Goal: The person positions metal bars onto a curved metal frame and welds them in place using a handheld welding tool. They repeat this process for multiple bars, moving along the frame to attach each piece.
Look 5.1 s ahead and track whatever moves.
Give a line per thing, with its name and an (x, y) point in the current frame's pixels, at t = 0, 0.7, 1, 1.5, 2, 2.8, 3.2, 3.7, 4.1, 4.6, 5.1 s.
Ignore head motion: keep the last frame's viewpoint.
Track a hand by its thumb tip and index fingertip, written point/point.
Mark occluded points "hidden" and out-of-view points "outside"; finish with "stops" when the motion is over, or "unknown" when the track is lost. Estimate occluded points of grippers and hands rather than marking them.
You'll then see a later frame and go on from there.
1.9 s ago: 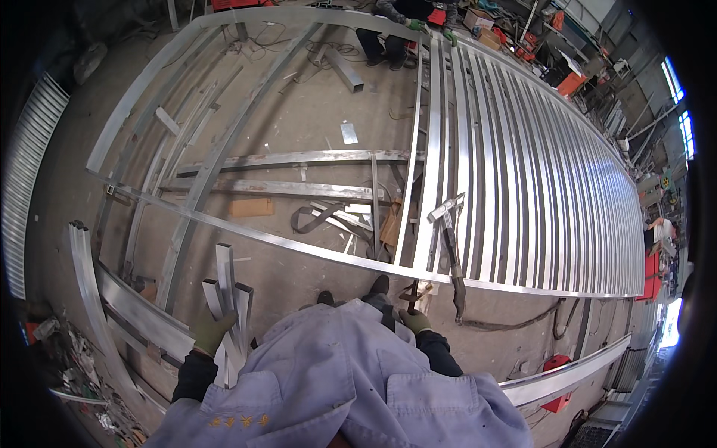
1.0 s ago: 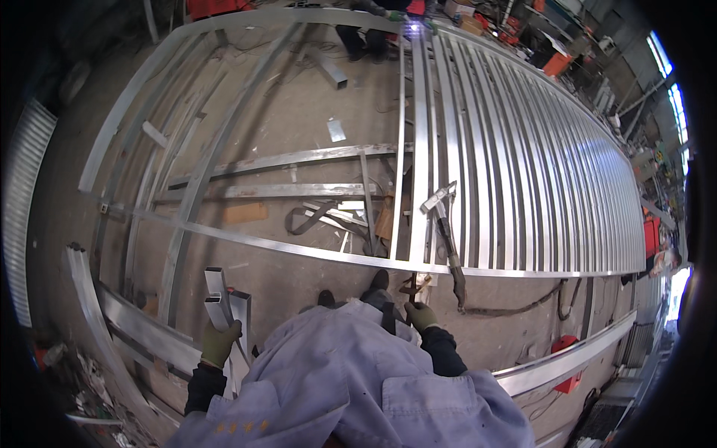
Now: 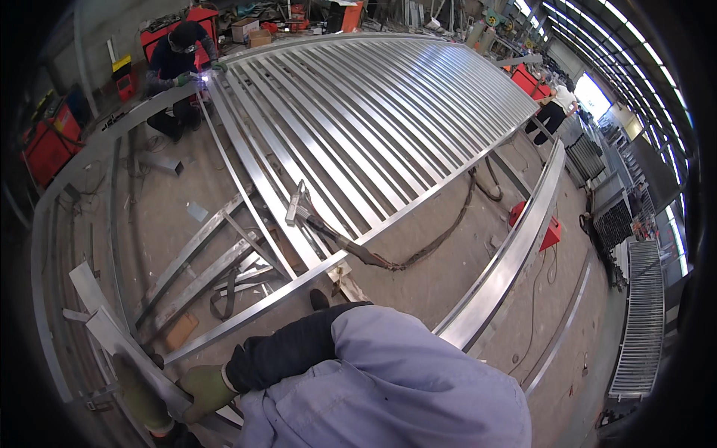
pair of narrow metal tubes: (140, 364) (147, 358) (161, 336) (208, 346) (224, 409) (165, 365) (157, 366) (150, 366) (140, 362) stops
left hand: (122, 352)/(133, 349) (216, 386)/(211, 384) (230, 388)/(221, 385) (261, 391)/(243, 391) (237, 398)/(223, 396) (206, 419)/(193, 413) (201, 420)/(192, 418) (197, 416)/(195, 417) (172, 413)/(172, 418) (196, 396)/(182, 396) (218, 390)/(206, 390)
right hand: (192, 422)/(190, 405) (165, 385)/(174, 374) (147, 325)/(159, 318) (182, 262)/(185, 267) (177, 253)/(183, 264) (274, 281)/(286, 289) (337, 307)/(352, 308) (318, 326)/(341, 317) (318, 330)/(338, 322) (327, 311)/(341, 307) (346, 311)/(358, 311)

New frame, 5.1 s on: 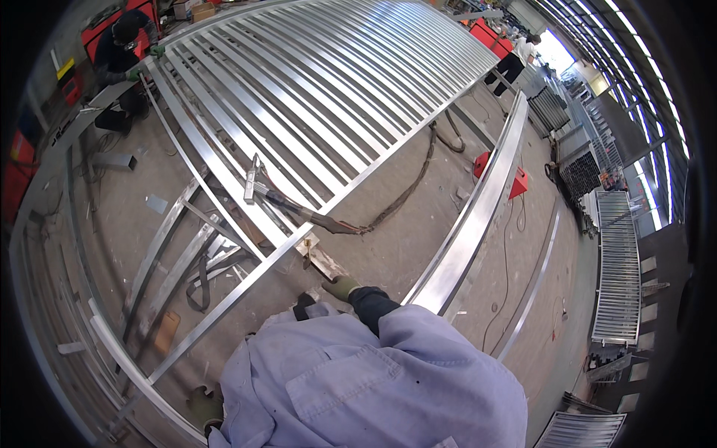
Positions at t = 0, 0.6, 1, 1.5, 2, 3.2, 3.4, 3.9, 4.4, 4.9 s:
wide rectangular metal bar: hidden hidden hidden hidden (226, 438) (206, 378) (196, 371) (197, 341) (172, 315) (179, 304)
left hand: (216, 389)/(205, 392) (196, 408)/(193, 413) (206, 401)/(199, 406) (226, 404)/(220, 408) (190, 395)/(187, 404) (271, 415)/(262, 408) (268, 412)/(258, 406) (261, 410)/(246, 402) (217, 381)/(202, 374) (211, 368)/(196, 358)
right hand: (322, 284)/(334, 281) (320, 281)/(331, 280) (320, 286)/(332, 283) (311, 287)/(321, 283) (205, 333)/(198, 308) (178, 382)/(184, 369) (163, 369)/(173, 357) (201, 298)/(208, 298) (313, 291)/(321, 291) (307, 298)/(314, 294)

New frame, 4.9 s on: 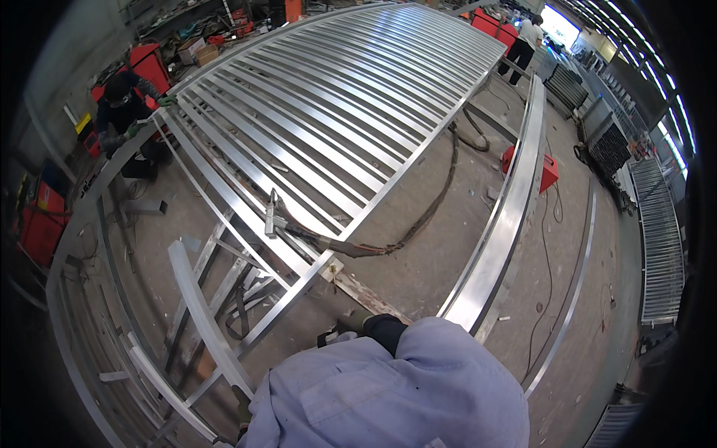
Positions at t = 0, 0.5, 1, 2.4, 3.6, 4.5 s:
wide rectangular metal bar: (213, 336) (207, 335) (203, 343) (227, 350) (251, 243) (191, 279)
left hand: (245, 392)/(232, 384) (246, 392)/(232, 382) (249, 399)/(234, 387) (265, 404)/(249, 394) (236, 378)/(231, 360) (275, 441)/outside
right hand: (335, 323)/(344, 318) (320, 308)/(331, 307) (324, 322)/(331, 321) (333, 315)/(344, 315) (247, 286)/(244, 300) (184, 246)/(186, 260)

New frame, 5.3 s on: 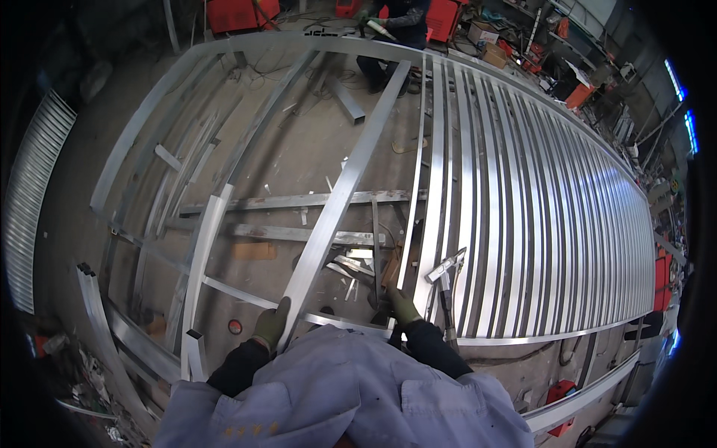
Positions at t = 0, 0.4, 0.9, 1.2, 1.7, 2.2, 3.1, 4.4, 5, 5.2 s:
wide rectangular metal bar: (330, 218) (346, 208) (353, 179) (353, 172) (352, 175) (374, 259) (385, 287) (397, 295) stops
left hand: (287, 301)/(282, 320) (312, 274)/(306, 274) (317, 233)/(319, 245) (316, 218)/(320, 228) (325, 225)/(329, 229) (376, 231)/(367, 234) (388, 293)/(385, 294) (386, 317)/(376, 319) stops
right hand: (388, 282)/(382, 288) (422, 347)/(434, 330) (425, 330)/(421, 340) (428, 328)/(416, 337) (403, 316)/(406, 304) (379, 285)/(381, 281) (390, 303)/(408, 286) (398, 332)/(398, 327) stops

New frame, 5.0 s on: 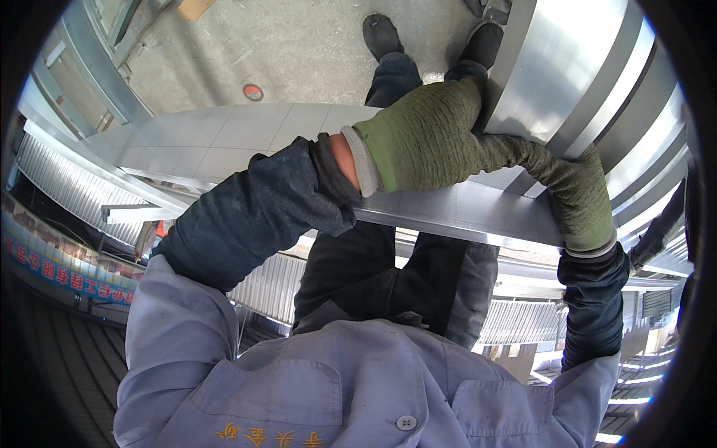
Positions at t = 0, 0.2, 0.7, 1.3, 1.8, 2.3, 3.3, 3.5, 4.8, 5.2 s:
wide rectangular metal bar: (557, 62) (556, 62) (558, 66) (563, 65) (565, 64) (568, 62) (546, 48) (540, 39) (526, 31) (528, 32)
left hand: (522, 161)/(476, 117) (514, 156)/(483, 116) (504, 158)/(486, 115) (512, 164)/(487, 122) (517, 166)/(481, 124) (514, 163)/(483, 115) (471, 53)/(482, 9) (506, 56)/(488, 29) (503, 144)/(458, 98) (502, 145)/(454, 101)
right hand: (532, 165)/(539, 139) (531, 165)/(535, 140) (532, 167)/(531, 149) (538, 162)/(531, 146) (536, 169)/(524, 143) (540, 163)/(536, 145) (520, 141)/(526, 130) (519, 137)/(521, 125) (518, 129)/(518, 121) (518, 129)/(518, 125)

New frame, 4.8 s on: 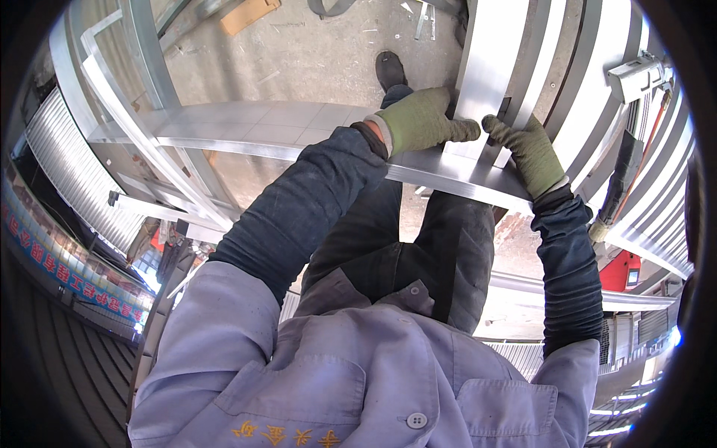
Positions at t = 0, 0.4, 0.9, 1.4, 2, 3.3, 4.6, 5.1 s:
wide rectangular metal bar: (491, 56) (493, 56) (494, 58) outside (487, 72) (488, 37) (488, 35) (490, 30)
handheld laser welding gun: (639, 87) (639, 87) (639, 87) (639, 87) (639, 87) (639, 87) (682, 167) (553, 172)
small dark spacer block: (504, 108) (506, 108) (509, 110) (465, 101) (504, 106) (532, 124) (523, 138) hidden
left hand: (477, 135)/(446, 109) (477, 137)/(443, 112) (475, 135)/(452, 115) (444, 121)/(443, 103) (492, 105)/(464, 86) (503, 64)/(492, 51) (507, 65)/(485, 49) (503, 65)/(483, 46)
right hand: (485, 120)/(490, 122) (485, 119)/(490, 126) (495, 124)/(489, 124) (459, 117)/(471, 99) (488, 120)/(491, 134) (539, 134)/(547, 112) unknown

